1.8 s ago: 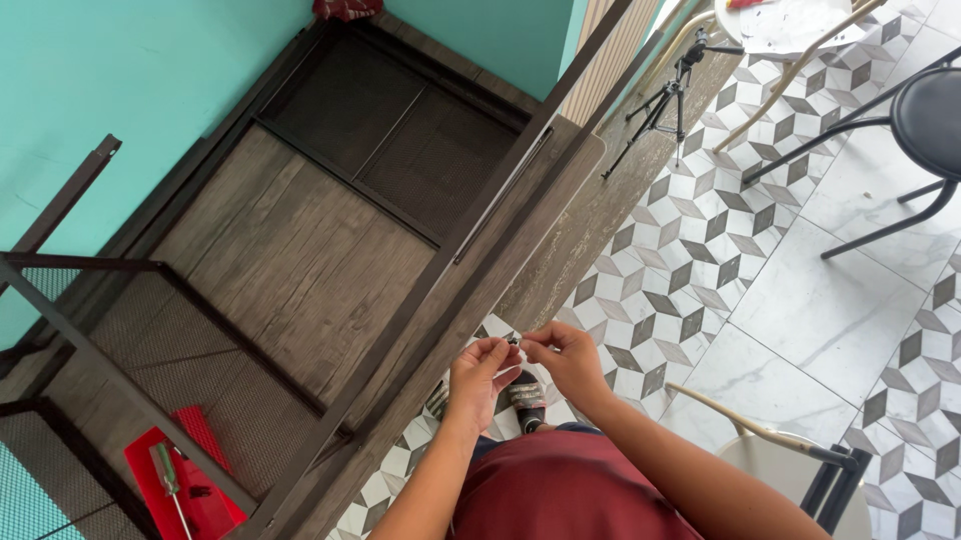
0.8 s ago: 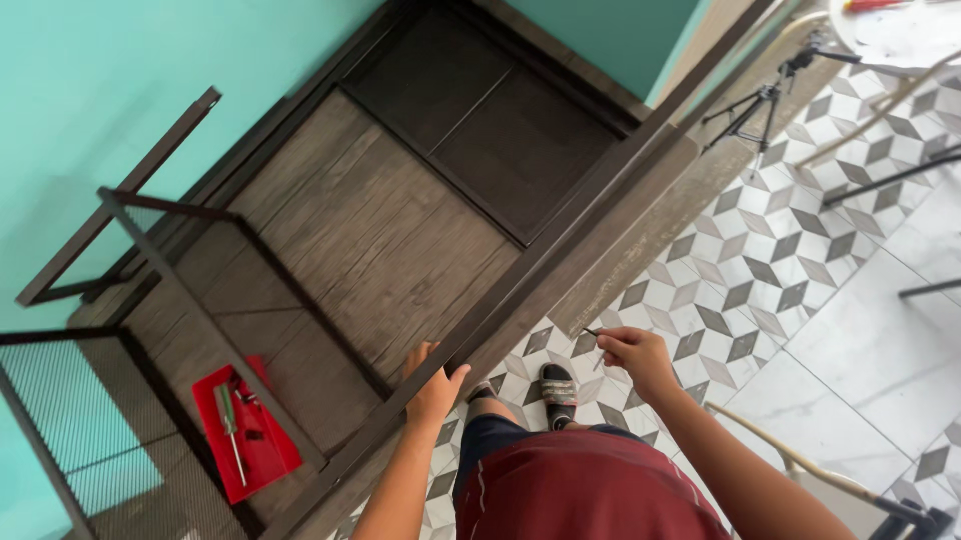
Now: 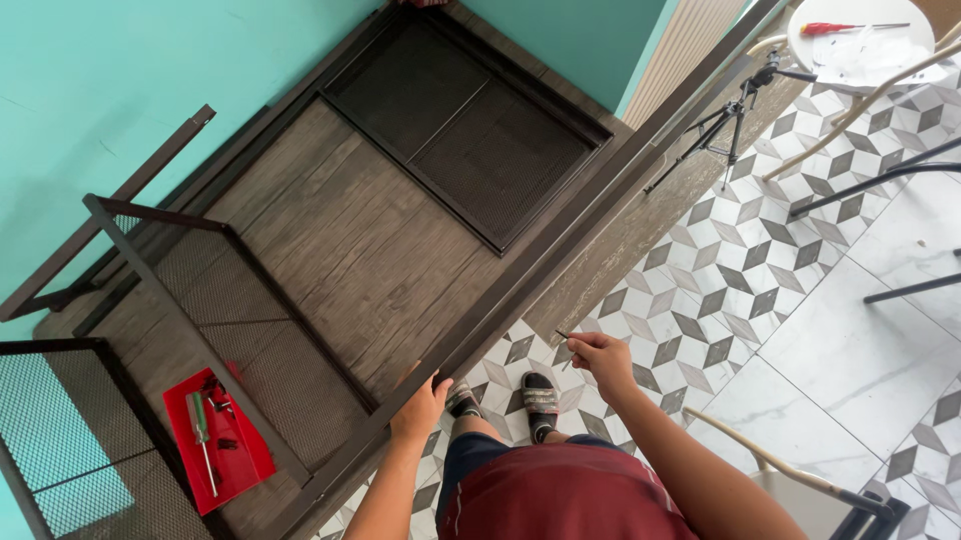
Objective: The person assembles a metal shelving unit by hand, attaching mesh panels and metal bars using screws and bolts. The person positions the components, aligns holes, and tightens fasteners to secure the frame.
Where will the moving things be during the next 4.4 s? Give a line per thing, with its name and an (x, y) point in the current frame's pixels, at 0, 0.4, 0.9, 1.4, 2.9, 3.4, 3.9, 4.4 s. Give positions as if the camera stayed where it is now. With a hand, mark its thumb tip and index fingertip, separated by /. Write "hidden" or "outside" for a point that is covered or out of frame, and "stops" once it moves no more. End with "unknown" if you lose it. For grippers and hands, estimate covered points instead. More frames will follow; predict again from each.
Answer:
metal shelving frame with mesh shelves: (365, 436) (372, 437) (377, 440) (387, 442) (399, 433) (403, 429) (406, 426) (393, 429)
small black bolt: (563, 334) (564, 319) (552, 294) (555, 297) (553, 293) hidden hidden hidden
small silver hex key: (569, 360) hidden hidden hidden hidden hidden hidden (551, 296)
left hand: (450, 379)/(435, 369) (454, 385)/(442, 371) (451, 388)/(441, 377) (481, 381)/(465, 363) (530, 334)/(518, 302) (533, 315)/(539, 289) (526, 312)/(534, 278) (520, 322)/(517, 298)
right hand: (572, 343)/(570, 339) (572, 327)/(571, 324) (560, 301)/(559, 299) (563, 302)/(560, 297) (556, 297)/(554, 298) (557, 295)/(557, 296) (567, 291)/(560, 295) (566, 293)/(567, 287)

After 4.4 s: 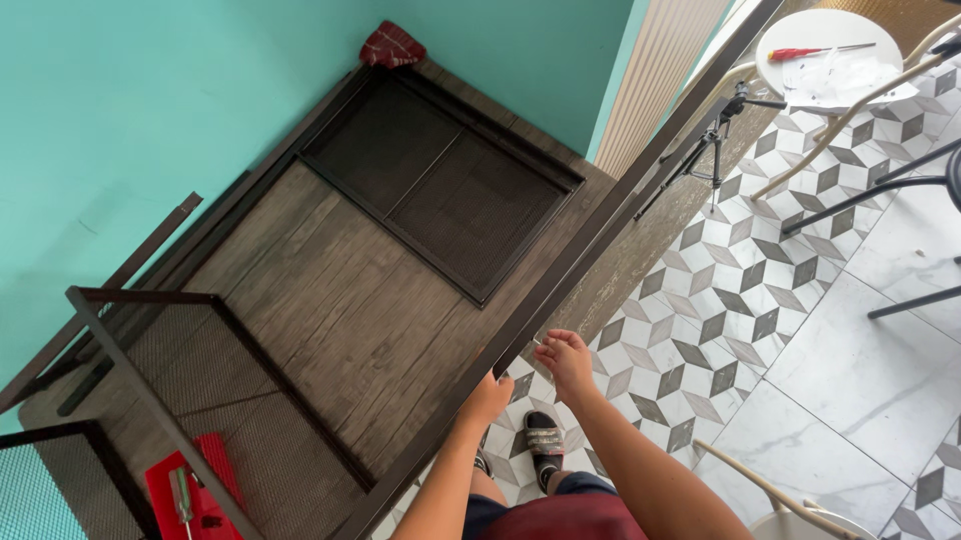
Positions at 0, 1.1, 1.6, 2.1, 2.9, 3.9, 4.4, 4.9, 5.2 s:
black mesh shelf panel: (423, 177) (423, 177) (430, 188) (431, 185) (421, 189) (342, 235) (294, 254) (305, 266) (306, 266)
metal shelving frame with mesh shelves: (375, 503) hidden hidden hidden hidden (63, 476) stops
left hand: (504, 376)/(500, 351) (449, 276)/(421, 259) (438, 269)/(410, 267) (427, 276)/(399, 262) (406, 263)/(410, 271) (364, 264)/(306, 224) (396, 322)/(368, 289) (409, 340)/(383, 324) (404, 339)/(381, 328)
right hand: (552, 339)/(553, 333) (620, 291)/(626, 289) (561, 208)/(568, 189) (567, 203)/(564, 190) (549, 224)/(542, 206) (491, 302)/(478, 300) (472, 324)/(474, 330) (478, 311)/(471, 285) (472, 310)/(476, 288)

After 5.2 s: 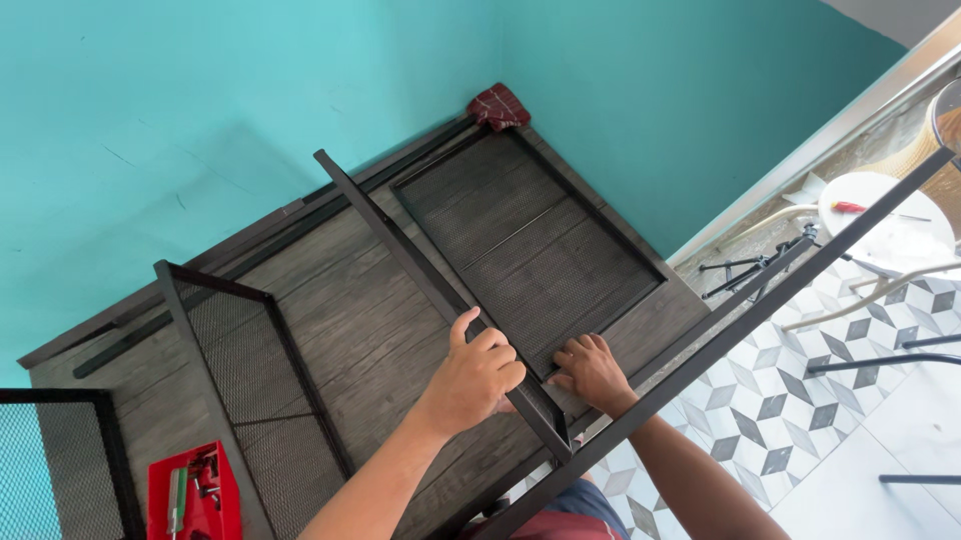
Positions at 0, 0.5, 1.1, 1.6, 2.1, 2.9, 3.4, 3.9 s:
black mesh shelf panel: (443, 300) (437, 286) (469, 252) (421, 286) (429, 299) (473, 364) stops
black mesh shelf panel: (521, 229) (527, 221) (539, 222) stops
left hand: (523, 400)/(508, 383) (517, 383)/(502, 367) (550, 357)/(544, 325) (438, 382)/(437, 385) (410, 395)/(406, 402) (492, 464)/(470, 452) (514, 526)/(515, 484) outside
right hand: (551, 380)/(557, 358) (554, 369)/(566, 351) (582, 387)/(582, 363) (603, 412)/(600, 392) (617, 456)/(613, 442) (611, 490)/(605, 478) (600, 535)/(596, 527) (500, 509)/(502, 493)

